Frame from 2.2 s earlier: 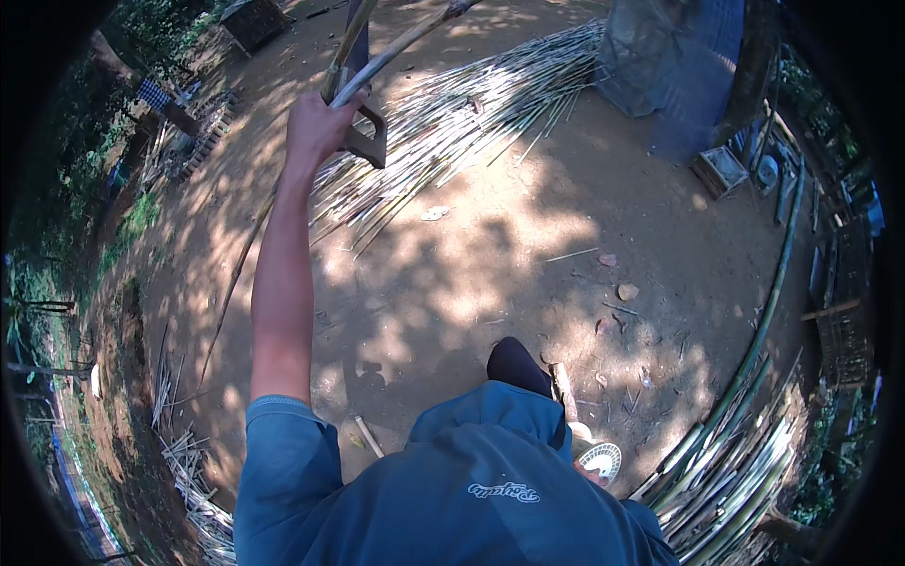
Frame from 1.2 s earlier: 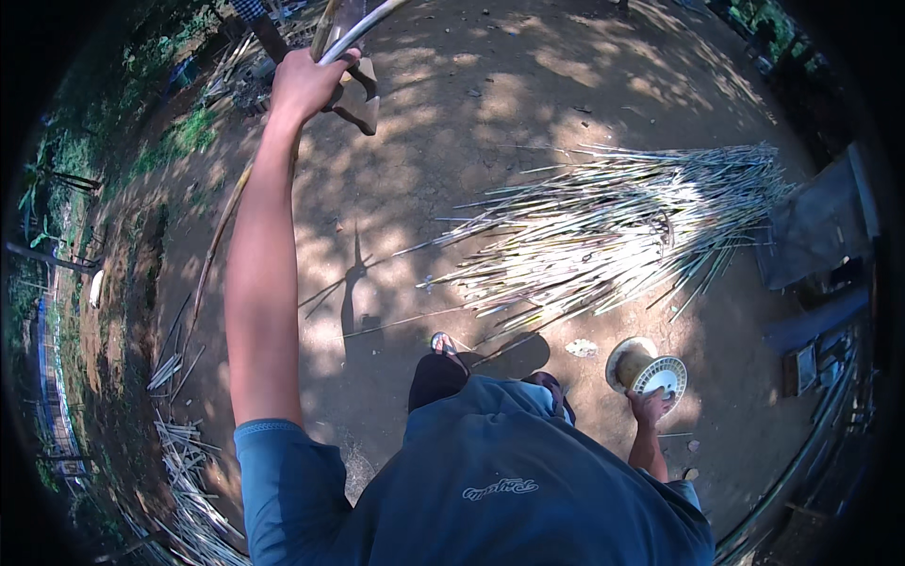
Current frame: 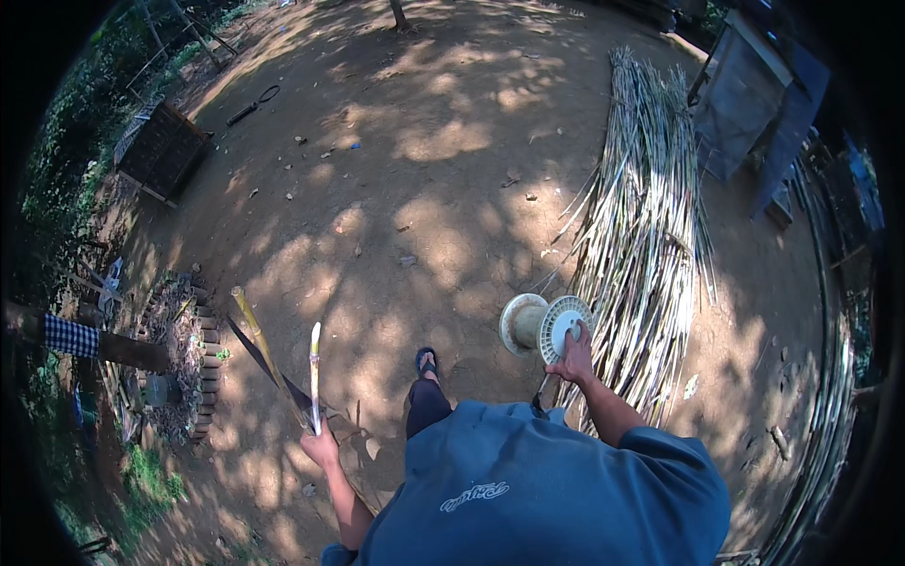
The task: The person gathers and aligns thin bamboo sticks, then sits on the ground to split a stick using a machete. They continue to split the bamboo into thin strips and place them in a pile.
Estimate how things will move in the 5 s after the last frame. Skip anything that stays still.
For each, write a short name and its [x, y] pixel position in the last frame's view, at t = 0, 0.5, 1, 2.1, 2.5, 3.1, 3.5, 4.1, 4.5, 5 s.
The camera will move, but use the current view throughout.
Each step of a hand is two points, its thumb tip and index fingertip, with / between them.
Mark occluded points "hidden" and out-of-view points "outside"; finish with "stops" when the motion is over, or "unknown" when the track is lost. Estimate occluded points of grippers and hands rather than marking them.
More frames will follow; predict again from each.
hand saw with wooden handle: [294, 392] [281, 263] [342, 136] [462, 44] [484, 48] [506, 55] [522, 56] [577, 64] [610, 70] [606, 69]
white plastic spool: [546, 327] [567, 387] [562, 236] [602, 90] [566, 67] [537, 65] stops
green bamboo stick: [288, 396] [283, 273] [338, 145] [453, 52] [477, 51] [497, 59] [512, 62] [537, 72] [550, 91] [554, 85]
pale mottled bamboo stick: [315, 410] [293, 266] [355, 128] [473, 39] [491, 44] [505, 54] [519, 54] [541, 63] [550, 82] [558, 74]
left hand: [324, 415]/[318, 422] [306, 272]/[299, 284] [358, 143]/[351, 157] [473, 48]/[472, 52] [494, 48]/[492, 52] [509, 54]/[508, 55] [523, 55]/[522, 58] [543, 66]/[541, 66] [552, 82]/[550, 85] [558, 76]/[554, 80]
right hand: [543, 372]/[572, 333] [539, 392]/[565, 390] [539, 234]/[571, 235] [594, 84]/[608, 85] [565, 64]/[569, 60] [535, 64]/[536, 59] [530, 55]/[528, 55] [578, 64]/[580, 62] [607, 70]/[608, 70] [602, 66]/[605, 68]

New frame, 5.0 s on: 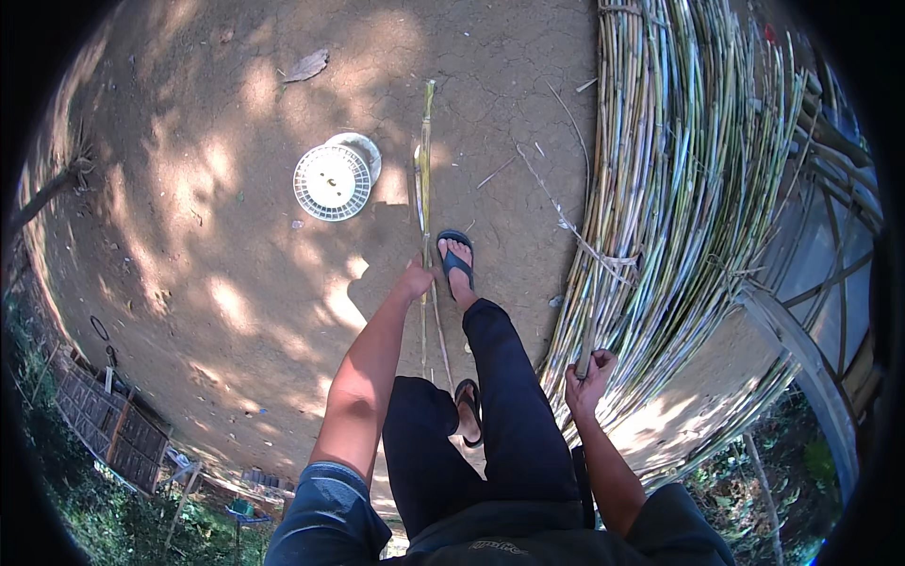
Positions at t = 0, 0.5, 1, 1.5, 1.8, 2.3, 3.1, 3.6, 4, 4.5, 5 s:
hand saw with wooden handle: [588, 344] [584, 365] [557, 374] [526, 371] [485, 364] [514, 397] [486, 426] [479, 434] [422, 455] [403, 459] [402, 420]
white plastic spool: [338, 177] [338, 177] [338, 177] [338, 177] [338, 177] [345, 177] [356, 162] stops
green bamboo stick: [426, 241] [436, 226] [436, 226] [436, 226] [436, 226] [436, 226] [430, 248] [477, 266] [427, 328] [419, 352] [419, 352]
pale mottled bamboo stick: [434, 304] [487, 303] [487, 303] [487, 303] [487, 303] [487, 303] [487, 303] [487, 303] [487, 303] [447, 337] [474, 374]
left hand: [433, 268]/[422, 259] [225, 266]/[228, 255] [263, 44]/[265, 51] [409, 5]/[416, 8] [393, 120]/[400, 125] [327, 171]/[341, 173] [425, 127]/[439, 128] [496, 173]/[504, 179] [420, 247]/[428, 252] [417, 158]/[428, 152] [498, 192]/[509, 178]
right hand: [572, 368]/[581, 358] [566, 393]/[581, 389] [525, 397]/[529, 402] [475, 388]/[477, 402] [431, 380]/[428, 396] [480, 366]/[465, 362] [482, 381]/[476, 374] [477, 390]/[473, 383] [426, 407]/[425, 400] [406, 419]/[405, 412] [416, 406]/[416, 396]

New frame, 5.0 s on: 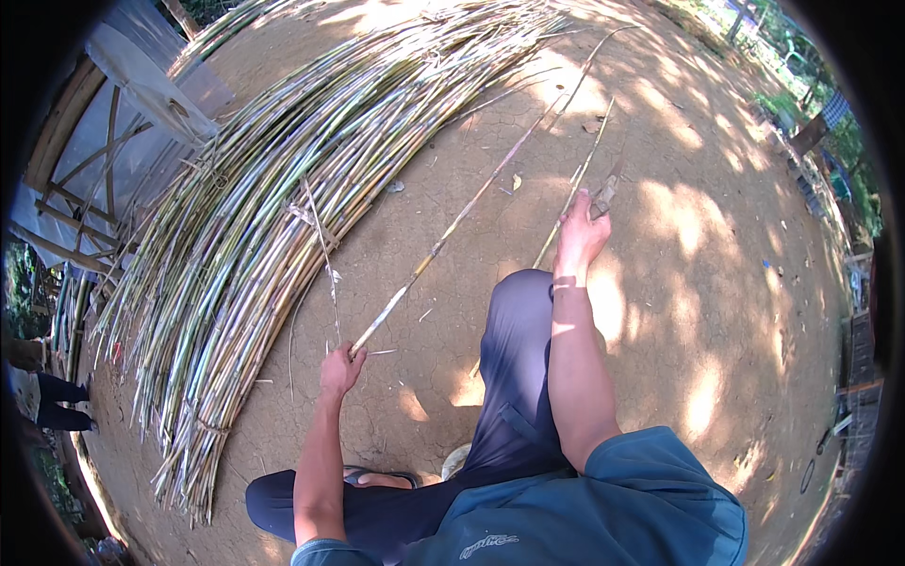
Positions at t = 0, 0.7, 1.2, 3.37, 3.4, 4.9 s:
hand saw with wooden handle: [609, 185] [600, 341] [605, 315] [400, 411] stops
pale mottled bamboo stick: [488, 184] [440, 203] [399, 256] [423, 257] stops
left hand: [364, 352]/[351, 355] [277, 397]/[261, 402] [302, 384]/[286, 388] [353, 365]/[347, 368] stops
right hand: [578, 192]/[573, 201] [571, 379]/[583, 372] [589, 330]/[588, 326] [457, 456]/[455, 455] stops

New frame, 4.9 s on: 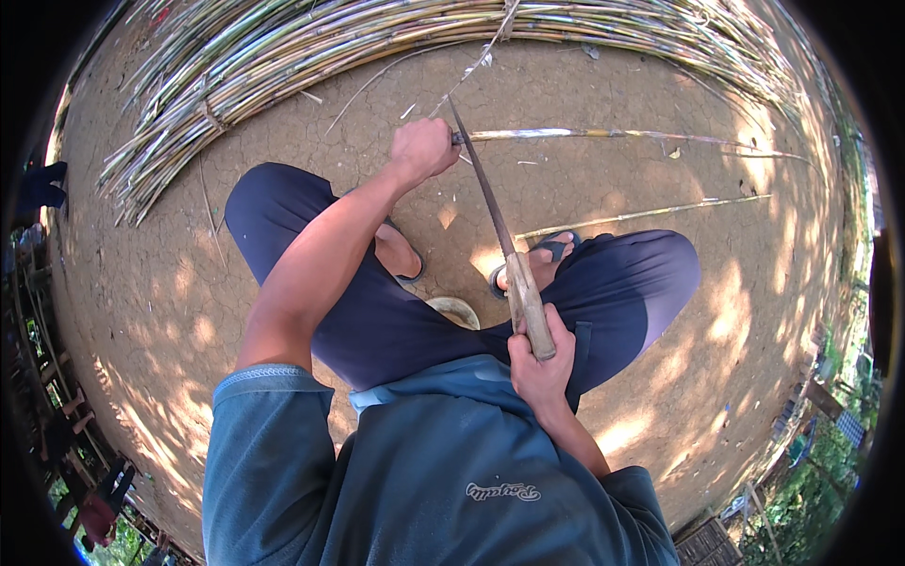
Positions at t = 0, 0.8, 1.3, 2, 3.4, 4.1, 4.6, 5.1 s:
hand saw with wooden handle: [506, 243] [504, 236] [485, 235] [481, 240] [494, 247] [494, 237] [506, 258] [494, 234]
pale mottled bamboo stick: [615, 133] [621, 139] [619, 144] [604, 149] [601, 140] stops
left hand: [452, 146]/[437, 146] [451, 151]/[438, 150] [439, 160]/[431, 159] [434, 178]/[427, 177] [440, 169]/[432, 169] stops
right hand: [517, 334]/[526, 334] [517, 319]/[524, 322] [494, 316]/[496, 309] [494, 312]/[492, 309] [503, 319]/[505, 319] [508, 312]/[508, 311] [517, 327]/[516, 328] [505, 299]/[505, 301]

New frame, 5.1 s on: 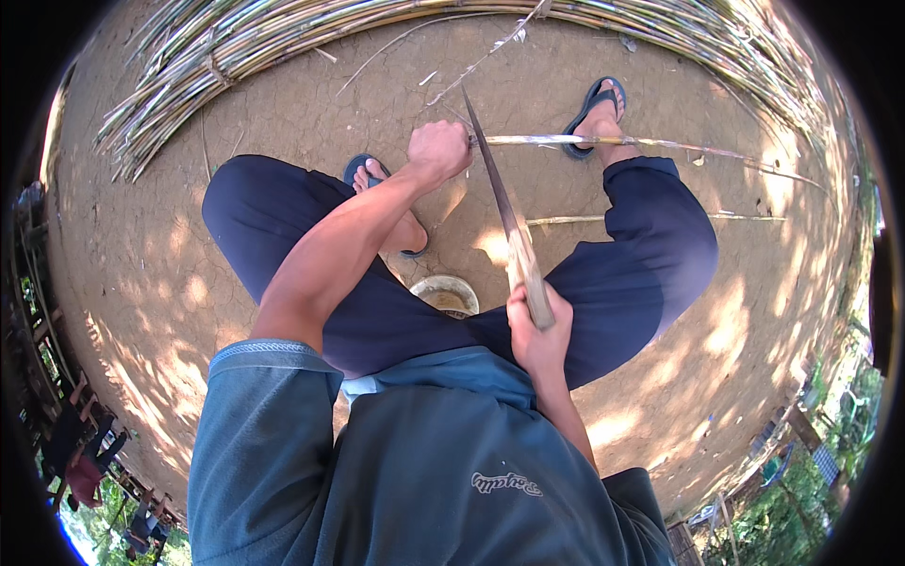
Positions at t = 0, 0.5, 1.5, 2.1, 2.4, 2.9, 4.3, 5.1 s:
hand saw with wooden handle: [511, 225] [499, 173] [514, 223] [499, 185] [495, 153] [514, 223] [502, 181] [522, 231]
right hand: [514, 295]/[514, 297] [506, 253]/[506, 255] [510, 289]/[512, 291] [507, 261]/[510, 264] [502, 235]/[503, 238] [511, 284]/[509, 289] [506, 260]/[507, 264] [519, 294]/[521, 296]

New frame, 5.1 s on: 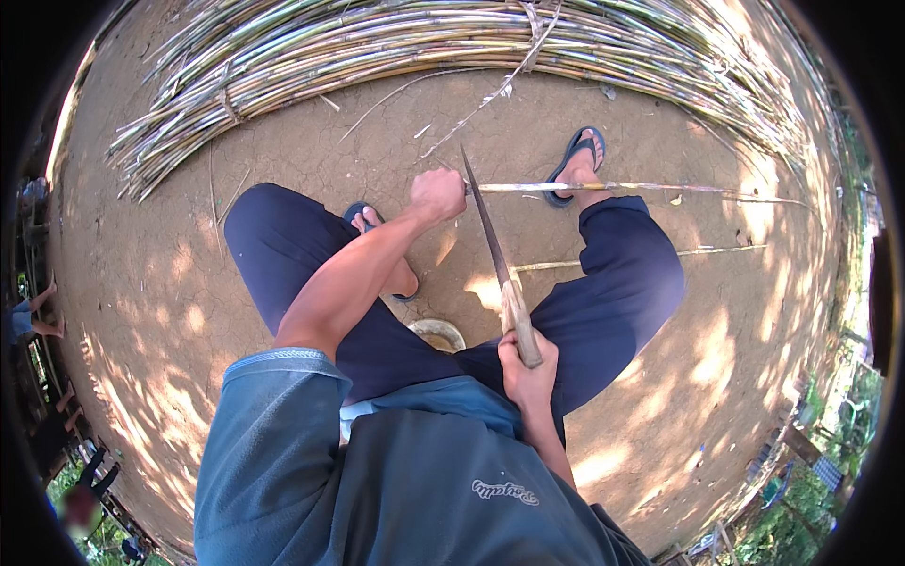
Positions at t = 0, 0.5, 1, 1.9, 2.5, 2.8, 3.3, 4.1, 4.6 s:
hand saw with wooden handle: [503, 275] [495, 228] [490, 254] [489, 223] [501, 271] [494, 256] [497, 258] [489, 238] [483, 221]
right hand: [502, 331]/[503, 333] [496, 296]/[496, 301] [494, 312]/[493, 312] [491, 294]/[493, 298] [497, 326]/[497, 328] [494, 315]/[495, 318] [493, 314]/[495, 316] [490, 300]/[493, 304] [483, 287]/[487, 290]

